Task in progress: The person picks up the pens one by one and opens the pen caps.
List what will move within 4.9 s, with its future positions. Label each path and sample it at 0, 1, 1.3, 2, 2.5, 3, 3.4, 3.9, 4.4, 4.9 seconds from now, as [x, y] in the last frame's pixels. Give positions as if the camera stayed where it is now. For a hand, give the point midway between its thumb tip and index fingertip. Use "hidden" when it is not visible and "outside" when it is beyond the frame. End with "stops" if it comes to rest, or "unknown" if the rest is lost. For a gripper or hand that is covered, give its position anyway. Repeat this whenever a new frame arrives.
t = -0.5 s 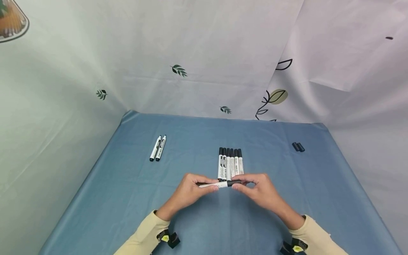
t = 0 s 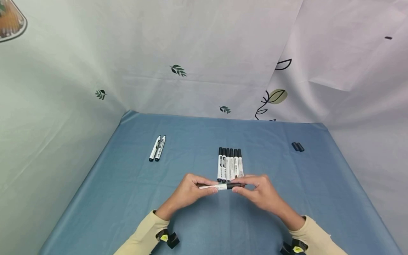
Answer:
white marker pen: [214, 187] [209, 183] [203, 175] [172, 148] [155, 139] [151, 145] [152, 147] stops
black marker cap: [234, 186] [243, 179] [248, 176] [257, 174] [261, 173] [261, 174] [261, 176] [262, 176] [263, 175] [277, 160]
left hand: [216, 190] [208, 187] [201, 178] [166, 148] [146, 139] [144, 142] [145, 145] [145, 145] [145, 145] [143, 143]
right hand: [229, 188] [241, 182] [245, 179] [254, 176] [258, 175] [258, 177] [258, 177] [258, 178] [259, 177] [276, 162]

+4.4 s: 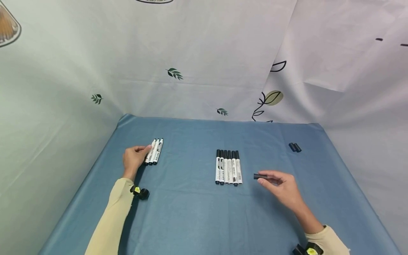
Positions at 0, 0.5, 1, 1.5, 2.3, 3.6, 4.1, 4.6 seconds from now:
black marker cap: [261, 176] [274, 161] [290, 151] [304, 143] [305, 145] stops
left hand: [142, 148] [140, 146] [154, 147] [168, 157] [169, 160] [181, 158] [202, 158] [215, 163]
right hand: [257, 179] [273, 163] [291, 152] [304, 145] [307, 145] [306, 146] [286, 151] [265, 162]

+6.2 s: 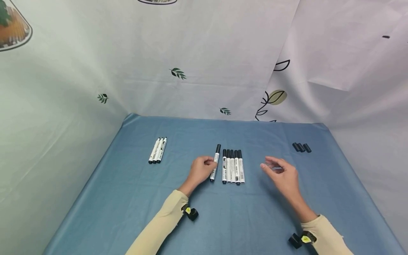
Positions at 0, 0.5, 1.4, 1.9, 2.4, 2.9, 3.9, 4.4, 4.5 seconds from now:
white marker pen: [214, 166] [216, 164] [218, 182] [217, 184] [217, 183] [217, 184] [205, 179] [186, 164] [178, 158]
black marker cap: [218, 148] [229, 152] [240, 179] [239, 180] [238, 181] [238, 183] [250, 176] [258, 173] [260, 173]
left hand: [213, 163] [216, 164] [221, 185] [221, 187] [221, 187] [220, 188] [205, 182] [183, 165] [174, 159]
right hand: [263, 163] [263, 161] [237, 179] [235, 182] [234, 184] [234, 187] [247, 181] [256, 178] [258, 177]

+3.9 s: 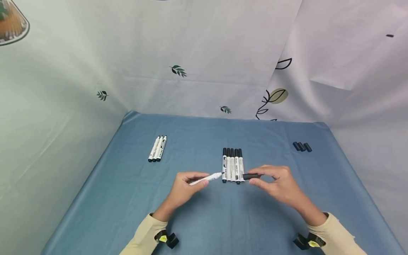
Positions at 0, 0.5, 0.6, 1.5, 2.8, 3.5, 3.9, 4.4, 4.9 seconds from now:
white marker pen: [206, 179] [188, 163] [181, 157] [151, 142] [150, 147] stops
black marker cap: [251, 176] [259, 173] [262, 172] [264, 176] [262, 178] [264, 172] [270, 163] [293, 144] [314, 138]
left hand: [205, 181] [183, 163] [174, 158] [141, 141] [144, 147] [143, 144] [151, 141] [175, 154] [180, 159]
right hand: [247, 181] [256, 177] [258, 176] [259, 179] [258, 180] [261, 176] [268, 166] [293, 147] [314, 138]

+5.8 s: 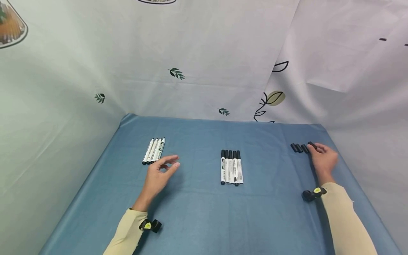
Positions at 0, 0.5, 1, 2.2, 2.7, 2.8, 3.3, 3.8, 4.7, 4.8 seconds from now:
white marker pen: [222, 171] [222, 171] [222, 171] [222, 171] [222, 171] [222, 171] [219, 170] [213, 169] [215, 171] [216, 173]
black marker cap: [222, 154] [222, 154] [222, 154] [222, 154] [222, 154] [222, 154] [219, 153] [221, 153] [229, 159] [232, 162]
left hand: [174, 162] [173, 162] [177, 162] [209, 160] [220, 164] [221, 165] [216, 164] [212, 164] [216, 171] [217, 174]
right hand: [313, 145] [312, 146] [313, 146] [267, 167] [255, 176] [254, 176] [255, 176] [256, 177] [257, 168] [256, 167]

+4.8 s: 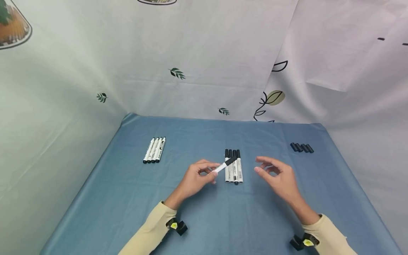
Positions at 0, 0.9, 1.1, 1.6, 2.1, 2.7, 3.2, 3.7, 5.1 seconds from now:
white marker pen: [215, 171] [213, 184] [213, 185] [213, 186] [214, 186] [210, 185] [195, 173] [165, 153] [144, 148]
black marker cap: [231, 161] [233, 179] [233, 180] [233, 181] [236, 180] [260, 172] [269, 173] [269, 176] [272, 179]
left hand: [217, 172] [216, 186] [216, 187] [216, 188] [215, 189] [210, 188] [194, 171] [162, 151] [138, 146]
right hand: [255, 165] [230, 182] [229, 184] [230, 185] [232, 183] [258, 174] [268, 176] [267, 178] [271, 181]

